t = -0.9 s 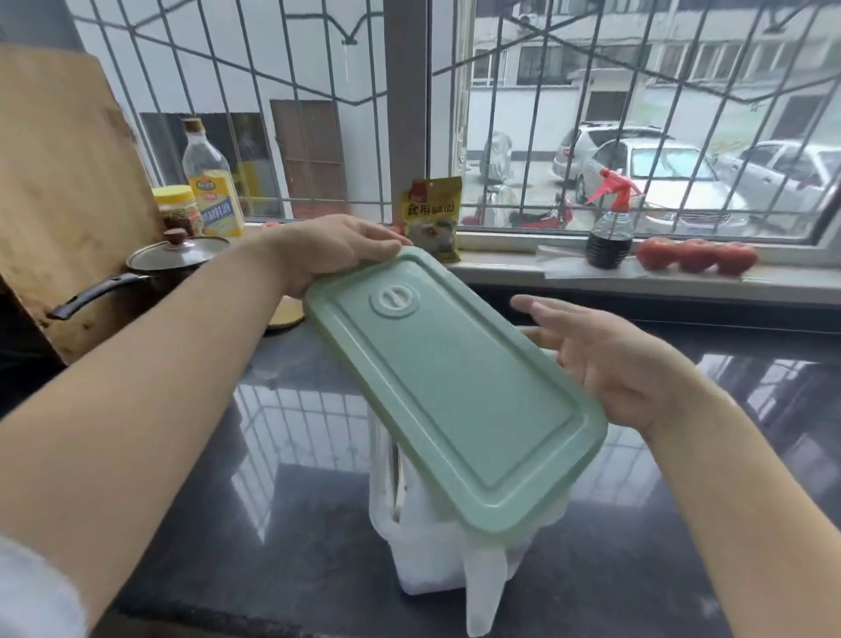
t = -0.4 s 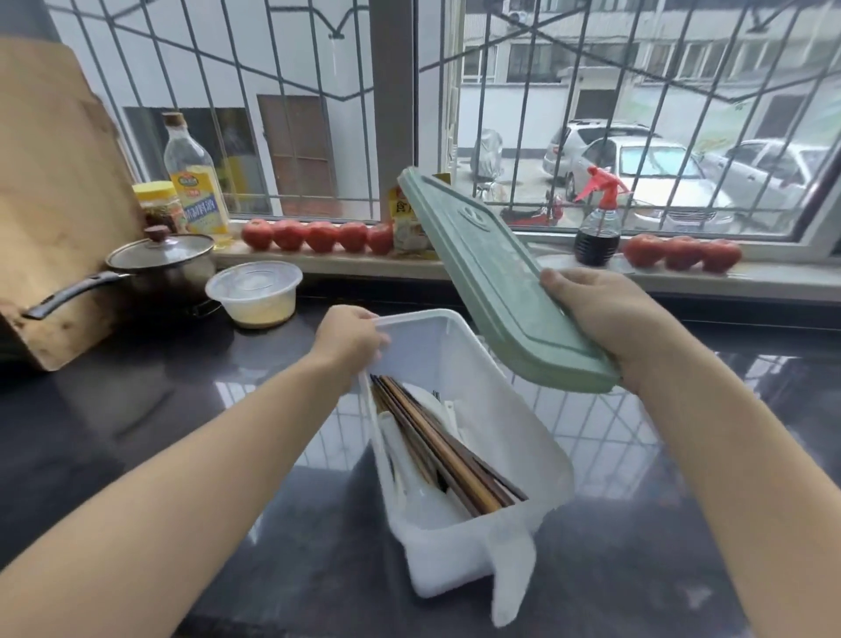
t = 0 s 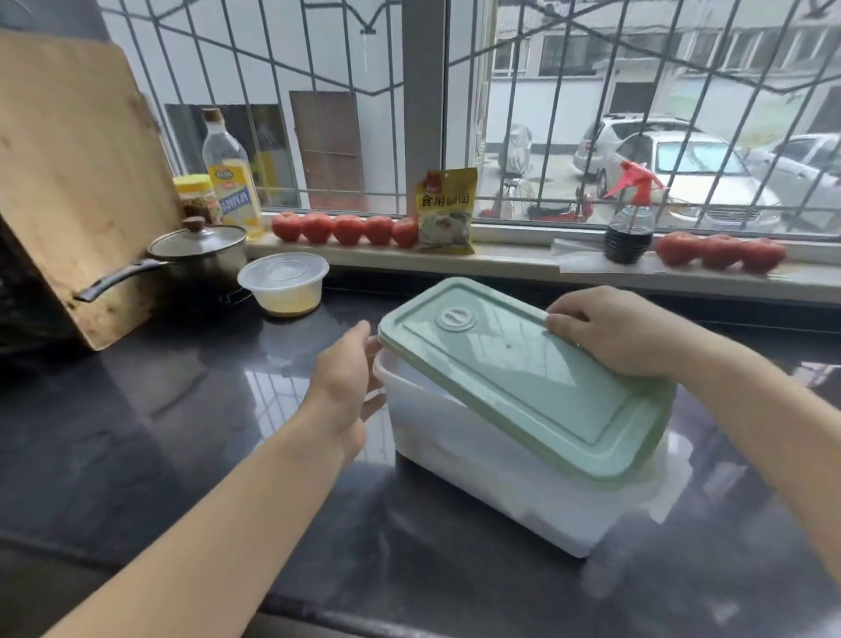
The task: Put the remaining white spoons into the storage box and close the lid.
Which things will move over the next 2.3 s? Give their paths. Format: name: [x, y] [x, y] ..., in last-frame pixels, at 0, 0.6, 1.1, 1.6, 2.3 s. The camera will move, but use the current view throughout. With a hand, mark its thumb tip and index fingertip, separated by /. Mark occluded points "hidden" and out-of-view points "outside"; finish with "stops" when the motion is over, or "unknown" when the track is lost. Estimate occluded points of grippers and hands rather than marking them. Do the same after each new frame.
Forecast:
green plastic lid: [523, 375] [523, 391] [521, 388] [781, 335] outside
translucent storage box with handle: [510, 463] [514, 470] [553, 473] [759, 394] outside
left hand: [368, 327]/[399, 346] [410, 333]/[436, 311] [508, 343]/[491, 310] [708, 309]/[682, 319] outside
right hand: [544, 320]/[539, 329] [544, 331]/[533, 342] [531, 416]/[525, 349] [779, 309]/[777, 337] outside

